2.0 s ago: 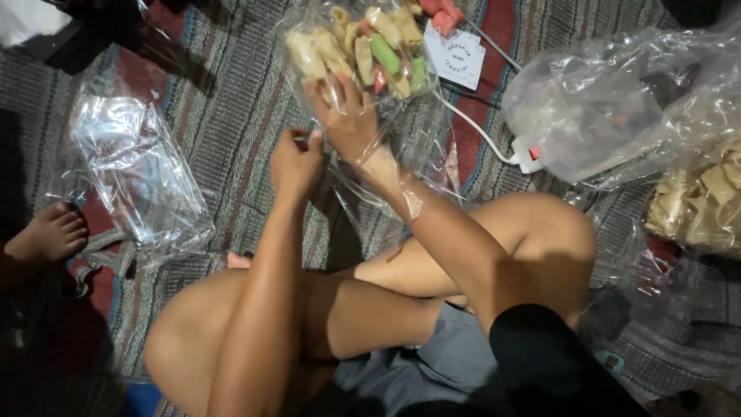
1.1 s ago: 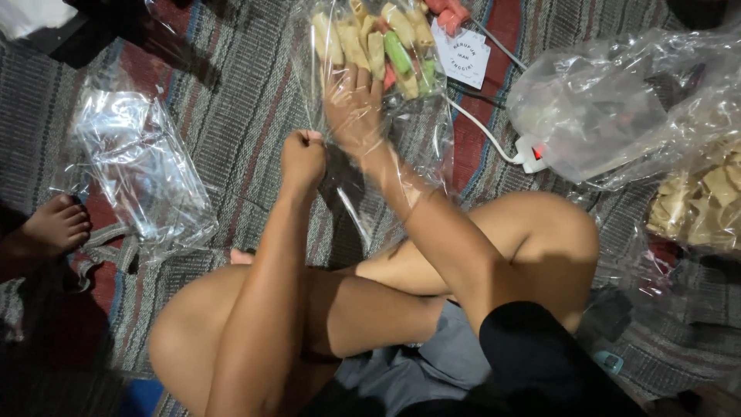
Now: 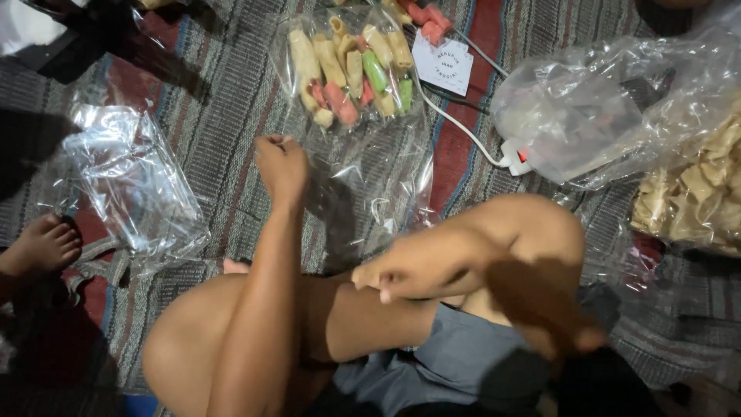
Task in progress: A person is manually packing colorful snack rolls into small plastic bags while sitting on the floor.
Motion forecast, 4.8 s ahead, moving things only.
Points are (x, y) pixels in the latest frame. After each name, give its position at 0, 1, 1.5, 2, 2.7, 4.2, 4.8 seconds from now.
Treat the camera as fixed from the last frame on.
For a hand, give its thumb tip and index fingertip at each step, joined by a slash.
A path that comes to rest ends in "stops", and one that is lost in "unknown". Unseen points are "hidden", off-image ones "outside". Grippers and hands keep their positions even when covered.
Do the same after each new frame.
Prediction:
small clear packet of green, pink and cream snack rolls: hidden outside (416, 152) (405, 163) (391, 161) (385, 170) (383, 167)
left hand: (287, 142)/(282, 140) (298, 130)/(272, 124) (386, 161)/(380, 136) (372, 157)/(366, 153) (326, 136)/(331, 135) (334, 165)/(343, 167) (319, 138)/(325, 140)
right hand: (387, 297)/(345, 290) (388, 11)/outside (479, 125)/(487, 127) (456, 135)/(453, 128) (453, 133)/(452, 136) (434, 149)/(434, 146) (417, 173)/(420, 136)

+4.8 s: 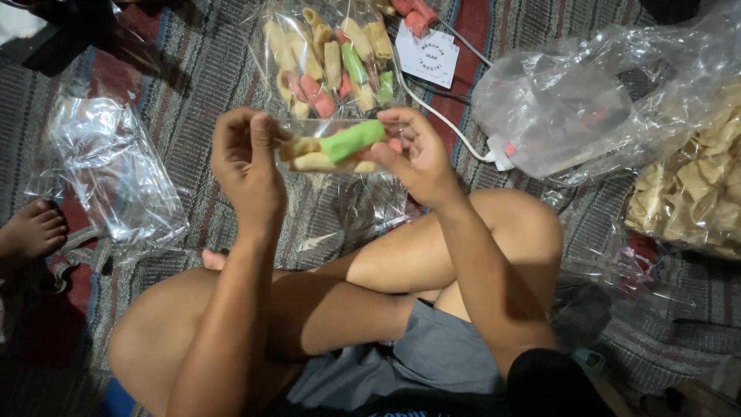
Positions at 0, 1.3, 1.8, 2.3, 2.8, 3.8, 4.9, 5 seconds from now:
small clear packet of green, pink and cream snack rolls: (336, 147) (369, 130) (336, 159) (347, 140) (357, 139) (346, 143) stops
left hand: (264, 115)/(272, 118) (308, 130)/(304, 134) (253, 127)/(256, 120) (262, 112)/(269, 115) (286, 115)/(293, 116) (260, 113)/(270, 117) (335, 144)/(335, 141) (339, 146)/(343, 145)
right hand: (372, 154)/(378, 118) (430, 107)/(403, 104) (406, 122)/(393, 106) (412, 115)/(404, 109) (427, 109)/(417, 105) (422, 117)/(407, 115) (358, 145)/(353, 131) (354, 147)/(347, 136)

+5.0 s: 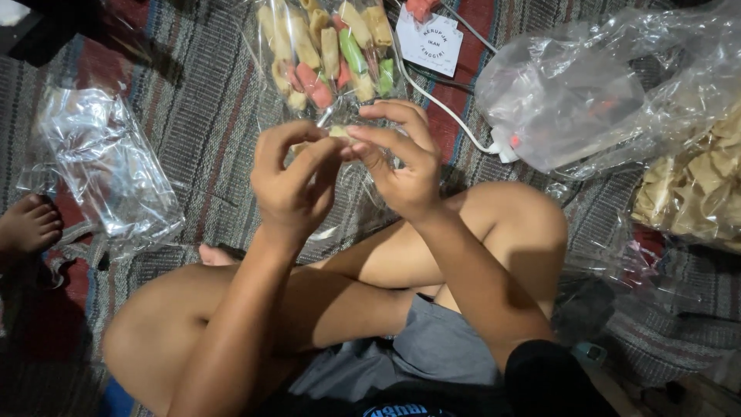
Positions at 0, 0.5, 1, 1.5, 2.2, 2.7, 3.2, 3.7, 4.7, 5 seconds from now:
small clear packet of green, pink and cream snack rolls: (340, 139) (337, 142) (311, 131) (340, 126) (352, 132) (377, 147) (360, 169) (340, 165) (367, 160) (363, 159)
left hand: (339, 141)/(343, 139) (298, 140)/(304, 139) (213, 111)/(224, 107) (240, 105)/(247, 107) (269, 113)/(274, 116) (236, 102)/(254, 122) (364, 153)/(360, 135) (318, 125)/(321, 127) (379, 178)/(358, 120) (378, 184)/(363, 126)
right hand: (354, 142)/(347, 130) (370, 135)/(366, 130) (414, 103)/(422, 118) (411, 113)/(396, 92) (423, 101)/(413, 102) (425, 107)/(416, 114) (361, 145)/(355, 145) (368, 140)/(362, 141) (379, 135)/(378, 130) (345, 154)/(375, 100)

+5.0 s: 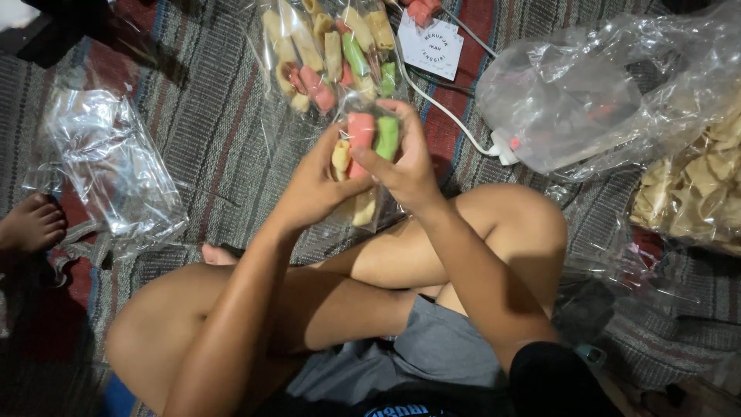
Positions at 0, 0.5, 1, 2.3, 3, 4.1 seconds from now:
small clear packet of green, pink and cream snack rolls: (364, 160) (369, 179) (350, 183) (304, 109) (349, 135) (336, 144)
left hand: (378, 185)/(363, 127) (363, 194)/(361, 144) (355, 201)/(356, 158) (328, 128)/(272, 85) (344, 149)/(337, 109) (290, 146)/(293, 102)
right hand: (346, 155)/(376, 102) (361, 153)/(360, 129) (349, 173)/(314, 136) (335, 167)/(344, 109) (392, 130)/(386, 81) (454, 89)/(432, 61)

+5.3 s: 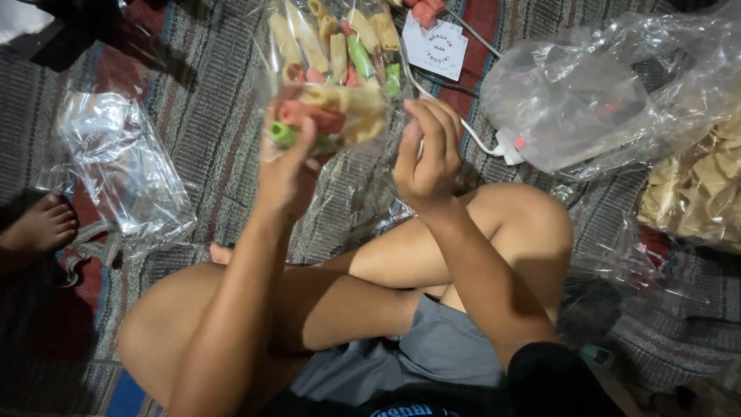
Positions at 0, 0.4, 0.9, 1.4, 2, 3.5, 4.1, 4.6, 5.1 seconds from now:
small clear packet of green, pink and cream snack rolls: (328, 118) (356, 152) (350, 144) (343, 147) (336, 150) (363, 185) (378, 158) (345, 132) (345, 132)
left hand: (308, 116)/(297, 82) (360, 167)/(358, 118) (342, 157)/(337, 105) (324, 166)/(326, 101) (357, 162)/(330, 99) (335, 223)/(362, 166) (351, 185)/(348, 139) (334, 135)/(296, 94) (325, 121)/(309, 113)
right hand: (415, 124)/(406, 98) (402, 159)/(385, 95) (469, 113)/(437, 86) (412, 103)/(405, 86) (338, 176)/(343, 127) (389, 120)/(385, 82) (394, 167)/(386, 136) (427, 102)/(381, 108) (395, 108)/(383, 101)

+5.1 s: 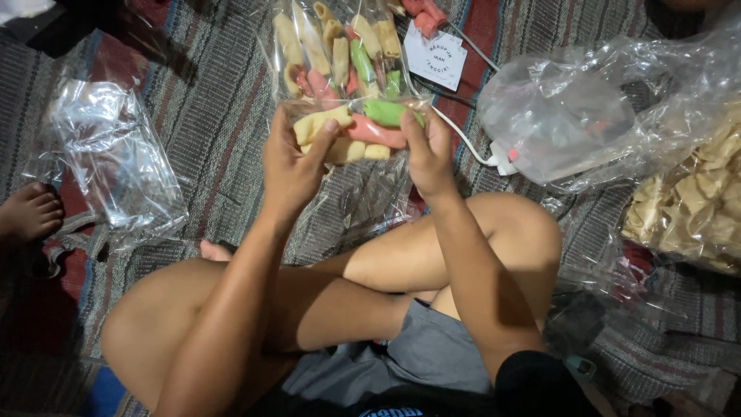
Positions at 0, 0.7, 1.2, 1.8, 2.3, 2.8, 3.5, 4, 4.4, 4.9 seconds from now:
small clear packet of green, pink and cream snack rolls: (354, 131) (357, 132) (351, 117) (339, 136) (346, 131) (350, 127) (472, 80) (448, 244) (404, 243) (390, 213)
left hand: (336, 119)/(320, 109) (362, 139)/(315, 100) (304, 104)/(293, 91) (340, 135)/(324, 105) (353, 142)/(323, 92) (351, 141)/(324, 96) (354, 202)/(360, 184) (357, 201)/(367, 173) (365, 192)/(376, 176) (366, 197)/(375, 167)
right hand: (406, 110)/(392, 103) (379, 130)/(383, 113) (403, 122)/(396, 106) (345, 179)/(364, 114) (357, 149)/(354, 153) (348, 160)/(359, 133) (448, 103)/(461, 102) (462, 266)/(470, 234) (412, 270)/(393, 253) (387, 242)/(378, 224)

